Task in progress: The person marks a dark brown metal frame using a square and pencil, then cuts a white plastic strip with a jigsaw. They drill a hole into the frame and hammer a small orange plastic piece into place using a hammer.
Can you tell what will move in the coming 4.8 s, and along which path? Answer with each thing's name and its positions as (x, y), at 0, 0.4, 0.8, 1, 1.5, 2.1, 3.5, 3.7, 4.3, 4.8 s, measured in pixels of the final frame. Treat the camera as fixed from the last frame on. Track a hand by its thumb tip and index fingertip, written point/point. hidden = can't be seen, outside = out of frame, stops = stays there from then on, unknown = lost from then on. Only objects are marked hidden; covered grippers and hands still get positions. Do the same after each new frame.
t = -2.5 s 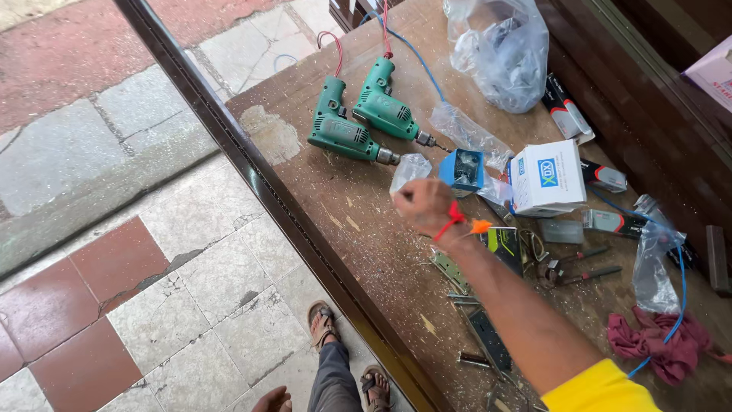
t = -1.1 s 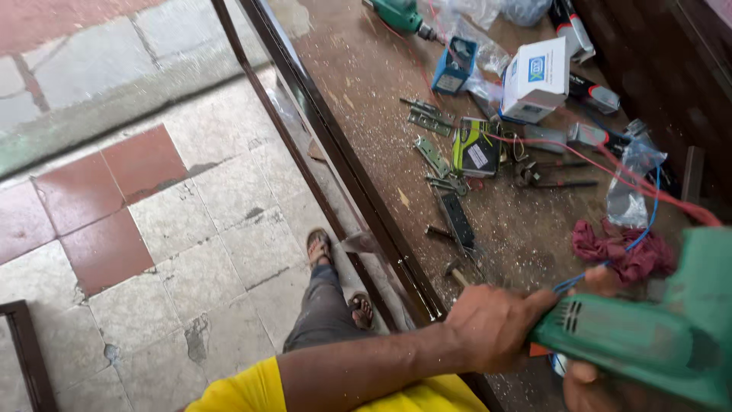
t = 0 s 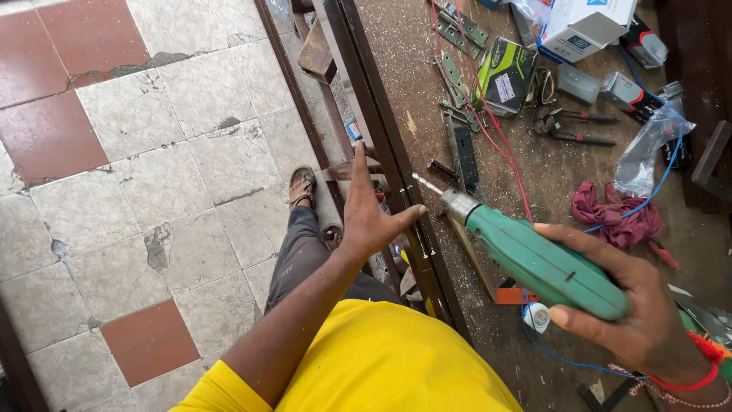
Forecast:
green electric drill: (538, 261) (522, 257) (543, 238) (561, 221) (562, 202) (526, 232) (549, 238) (530, 249) (446, 300) (443, 297)
left hand: (424, 210)/(354, 142) (422, 207)/(362, 148) (421, 210)/(365, 152) (394, 173)/(357, 130) (393, 175)/(358, 125) (393, 175)/(362, 124) (399, 174)/(360, 122) (388, 165)/(358, 141) (431, 221)/(452, 246) (432, 220)/(453, 242)
right hand: (555, 316)/(546, 235) (544, 312)/(522, 230) (572, 291)/(537, 213) (590, 251)/(555, 193) (593, 213)/(549, 175) (560, 275)/(513, 203) (582, 290)/(517, 201) (564, 305)/(514, 218) (487, 358)/(454, 296) (462, 355)/(452, 281)

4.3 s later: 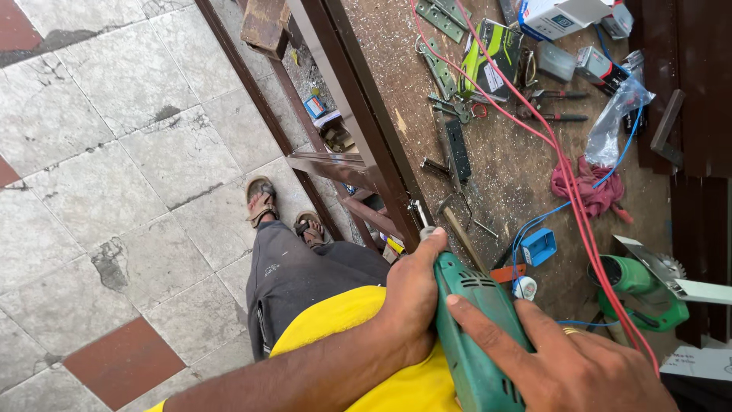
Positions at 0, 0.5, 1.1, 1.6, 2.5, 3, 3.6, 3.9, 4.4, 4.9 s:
green electric drill: (478, 326) (474, 323) (447, 318) (437, 299) (442, 309) (481, 283) (537, 229) (543, 208) (579, 293) (573, 255)
left hand: (437, 232)/(459, 253) (437, 229)/(459, 248) (425, 230)/(448, 261) (417, 230)/(436, 263) (421, 228)/(444, 251) (427, 226)/(450, 246) (480, 244)/(493, 249) (469, 242)/(473, 234) (484, 245)/(495, 266) (373, 233)/(370, 228)
right hand: (508, 360)/(470, 305) (489, 365)/(467, 292) (476, 363)/(439, 296) (458, 345)/(417, 286) (438, 391)/(428, 287) (480, 353)/(457, 240) (564, 270)/(526, 208) (573, 218)/(526, 185) (598, 342)/(569, 258) (568, 296)/(578, 222)

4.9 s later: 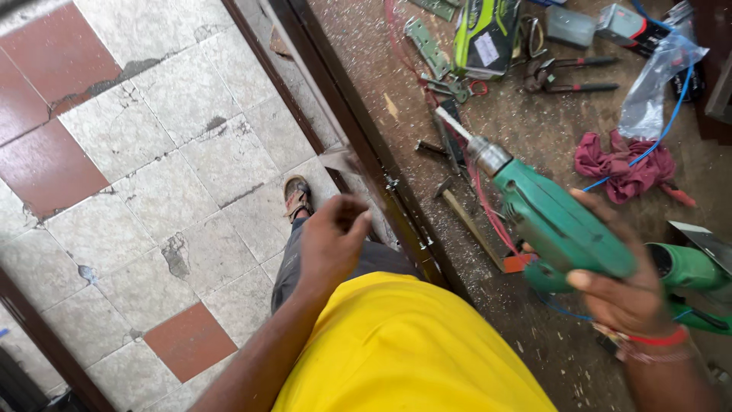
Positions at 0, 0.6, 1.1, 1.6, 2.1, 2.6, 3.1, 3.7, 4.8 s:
green electric drill: (557, 227) (524, 173) stops
flat orange plastic piece: (518, 263) (518, 263) (518, 263) (516, 258) (530, 253) (427, 215) (395, 210) (394, 207) (425, 203)
left hand: (367, 216)/(366, 211) (309, 258)/(305, 253) (322, 266)/(317, 262) (337, 264)/(333, 259) (331, 266)/(328, 259) (330, 268)/(328, 263) (328, 260)/(326, 254) (359, 164)/(332, 145) (363, 139)/(338, 125)
right hand: (568, 277)/(581, 195) (504, 206)/(509, 163) (506, 272)/(511, 251) (505, 267)/(515, 238) (516, 244)/(519, 235) (422, 195)/(416, 172) (397, 206)/(403, 176) (411, 202)/(406, 177) (428, 187)/(420, 165)

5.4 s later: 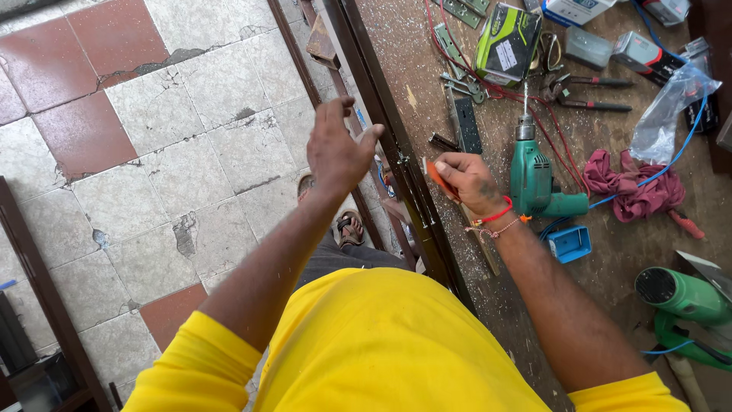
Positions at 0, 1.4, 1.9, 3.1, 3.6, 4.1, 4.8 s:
flat orange plastic piece: (440, 180) (482, 231) (443, 201) (396, 189) (395, 191) (344, 202) (394, 208)
thin metal strip: hidden hidden hidden hidden hidden (414, 165) (427, 194)
left hand: (378, 131)/(348, 105) (393, 142)/(389, 147) (376, 166)/(373, 149) (393, 189)/(381, 194) (393, 189)/(380, 196) (341, 198)/(333, 208) (388, 212)/(385, 205)
right hand: (438, 160)/(431, 173) (482, 214)/(471, 220) (432, 213)/(447, 184) (451, 230)/(450, 215) (433, 209)/(435, 196) (415, 167)/(417, 169) (442, 173)/(443, 176)

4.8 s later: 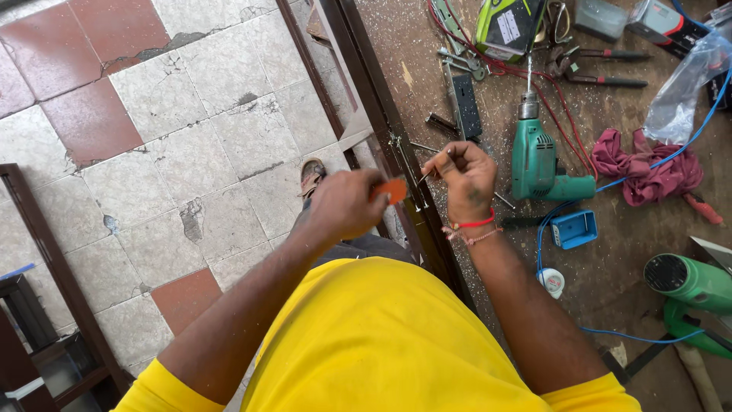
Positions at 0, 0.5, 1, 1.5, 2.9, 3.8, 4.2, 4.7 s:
flat orange plastic piece: (390, 191) (343, 180) (335, 186) (344, 179) stops
left hand: (383, 195)/(381, 188) (344, 186)/(337, 180) (336, 192)/(328, 185) (348, 183)/(340, 177) (348, 183)/(342, 179) (345, 187)/(340, 185) (345, 184)/(341, 182) (345, 181)/(340, 177)
right hand: (440, 154)/(441, 157) (419, 164)/(429, 170) (439, 148)/(444, 157) (417, 177)/(418, 183) (431, 163)/(433, 172) (418, 188)/(417, 192) (414, 180)/(416, 183) (436, 157)/(437, 161)

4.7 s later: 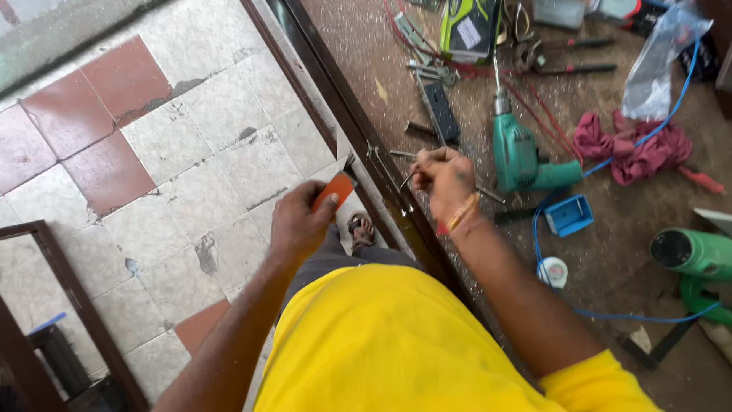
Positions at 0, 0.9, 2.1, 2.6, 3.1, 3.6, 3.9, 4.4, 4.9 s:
flat orange plastic piece: (333, 193) (330, 194) (378, 202) (396, 198) (458, 154) (372, 191) (361, 177) (402, 191) (402, 174)
thin metal strip: (407, 180) (407, 181) (491, 154) stops
left hand: (334, 196)/(330, 193) (330, 196)/(326, 190) (373, 215)/(373, 197) (390, 207)/(388, 190) (356, 192)/(353, 180) (370, 199)/(369, 194) (366, 185)/(361, 177) (394, 210)/(391, 199) (412, 188)/(421, 204)
right hand: (419, 162)/(420, 166) (419, 154)/(426, 157) (461, 192)/(464, 180) (438, 192)/(432, 177) (479, 156)/(480, 146) (420, 181)/(420, 162) (506, 159)/(506, 151) (406, 219)/(404, 212) (418, 197)/(419, 184)

